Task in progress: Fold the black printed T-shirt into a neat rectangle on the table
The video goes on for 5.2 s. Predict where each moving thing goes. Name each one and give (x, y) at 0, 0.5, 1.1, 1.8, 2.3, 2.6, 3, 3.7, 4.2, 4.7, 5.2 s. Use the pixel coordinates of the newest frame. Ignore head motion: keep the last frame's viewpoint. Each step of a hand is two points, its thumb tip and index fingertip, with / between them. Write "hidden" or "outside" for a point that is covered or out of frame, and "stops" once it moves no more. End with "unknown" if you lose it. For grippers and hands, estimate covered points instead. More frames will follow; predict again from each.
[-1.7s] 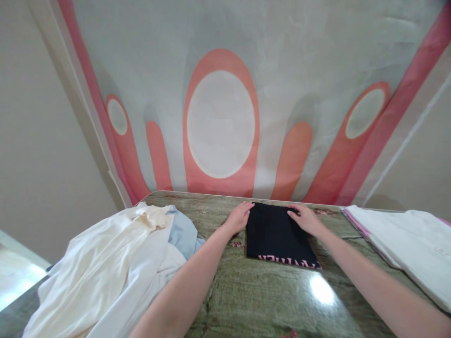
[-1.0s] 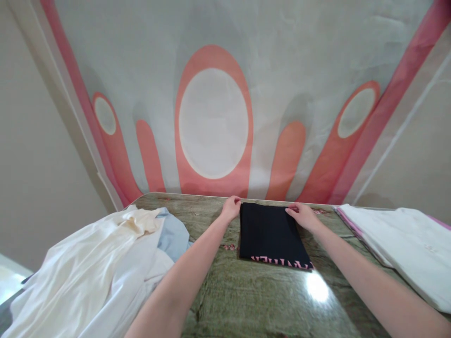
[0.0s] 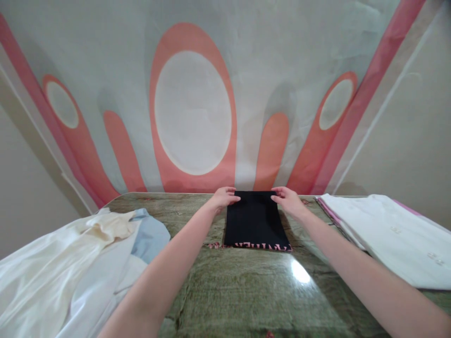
black T-shirt with pink print: (255, 221) (268, 275) (258, 272) (258, 266) (258, 271) (260, 268) (262, 271) (262, 263) stops
left hand: (238, 198)/(236, 190) (230, 320)/(255, 305) (248, 218)/(250, 209) (242, 201)/(242, 200) (230, 201)/(234, 199) (231, 202)/(233, 200) (228, 201)/(232, 198) (226, 199)/(233, 197) (231, 201)/(235, 199) (238, 200)/(240, 197) (236, 202)/(236, 198)
right hand: (271, 197)/(271, 190) outside/(320, 337) (289, 216)/(283, 215) (269, 201)/(267, 198) (253, 221)/(251, 215) unknown

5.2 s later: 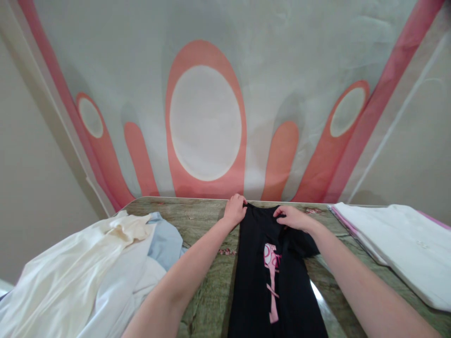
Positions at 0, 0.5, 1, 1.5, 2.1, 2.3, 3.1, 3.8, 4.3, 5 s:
black T-shirt with pink print: (273, 274) (273, 277) (275, 283) (275, 289) (277, 296) (278, 298) (277, 300) (280, 294) (290, 286) (291, 292)
left hand: (246, 207)/(247, 203) (257, 218)/(255, 208) (254, 223)/(253, 214) (258, 234)/(256, 220) (257, 235)/(256, 222) (257, 238)/(257, 225) (259, 242)/(258, 226) (261, 241)/(257, 223) (255, 216)/(246, 205) (260, 257)/(257, 239)
right hand: (279, 222)/(274, 217) (280, 221)/(275, 218) (275, 230)/(272, 229) (268, 246)/(267, 248) (271, 265)/(272, 266) (270, 271)/(272, 272) (272, 286)/(270, 285) (288, 237)/(287, 222) (286, 226)/(281, 213) (284, 274)/(275, 261)

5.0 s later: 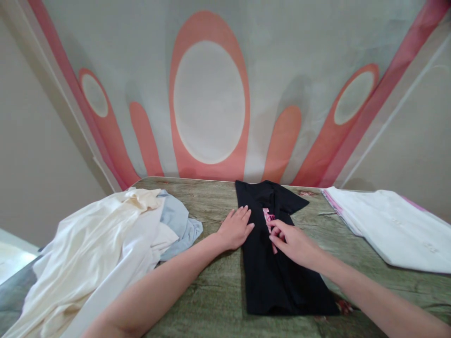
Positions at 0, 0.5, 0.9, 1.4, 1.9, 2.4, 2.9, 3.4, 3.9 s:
black T-shirt with pink print: (278, 250) (277, 249) (277, 250) (274, 246) (274, 244) (273, 246) (272, 245) (273, 244) (269, 241)
left hand: (254, 225)/(253, 212) (256, 229)/(252, 213) (261, 242)/(259, 222) (251, 230)/(252, 214) (250, 230)/(253, 215) (248, 211)/(250, 199) (242, 195)/(236, 181) (245, 184)/(236, 174) (259, 228)/(260, 211)
right hand: (273, 237)/(267, 228) (272, 247)/(266, 238) (271, 246)/(265, 235) (263, 270)/(253, 245) (263, 270)/(245, 275) (262, 229)/(255, 217) (276, 262)/(260, 244) (268, 208)/(271, 198) (269, 201)/(271, 193)

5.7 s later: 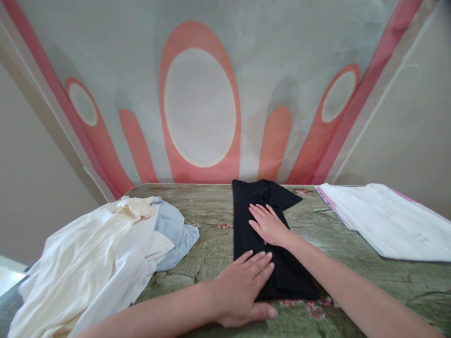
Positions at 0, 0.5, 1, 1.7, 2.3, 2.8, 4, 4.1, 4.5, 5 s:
left hand: (279, 317)/(278, 268) (259, 282)/(264, 252) (254, 276)/(258, 243) (250, 217)/(250, 203) (237, 189)/(238, 186) (234, 184)/(236, 184) (236, 186)/(239, 185) (238, 189)/(240, 189) (243, 197)/(241, 188) (245, 199)/(242, 190)

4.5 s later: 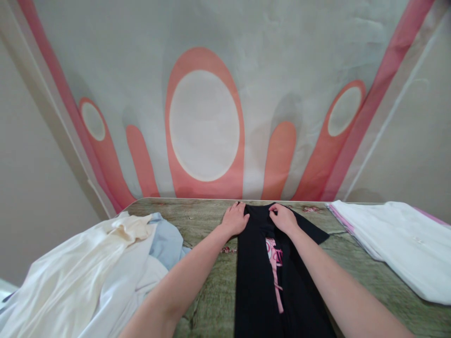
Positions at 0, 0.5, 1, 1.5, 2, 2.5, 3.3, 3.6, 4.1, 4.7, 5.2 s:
left hand: (249, 215)/(246, 205) (251, 217)/(247, 206) (248, 215)/(245, 205) (247, 213)/(244, 203) (264, 220)/(263, 212) (285, 231)/(282, 217) (267, 205)/(270, 201) (264, 214)/(254, 197) (261, 216)/(264, 206) stops
right hand: (273, 213)/(270, 211) (260, 210)/(255, 203) (249, 220)/(253, 209) (249, 220)/(253, 210) (283, 202)/(280, 198) (312, 230)/(318, 227) (272, 202)/(272, 201) (284, 196)/(281, 197) (290, 206)/(282, 193) (284, 202)/(277, 203) (288, 203)/(280, 195)

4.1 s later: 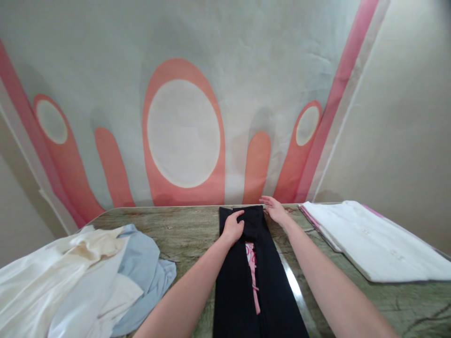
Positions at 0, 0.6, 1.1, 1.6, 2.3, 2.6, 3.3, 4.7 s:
left hand: (242, 221)/(245, 211) (242, 221)/(244, 211) (242, 223)/(242, 212) (241, 222)/(239, 211) (253, 230)/(249, 219) (246, 225)/(245, 217) (239, 220)/(238, 212) (251, 229)/(252, 221)
right hand: (268, 209)/(261, 197) (263, 206)/(257, 207) (266, 207)/(259, 200) (252, 226)/(251, 214) (263, 216)/(261, 208) (261, 218)/(257, 208) (264, 228)/(255, 225) (260, 233)/(256, 228)

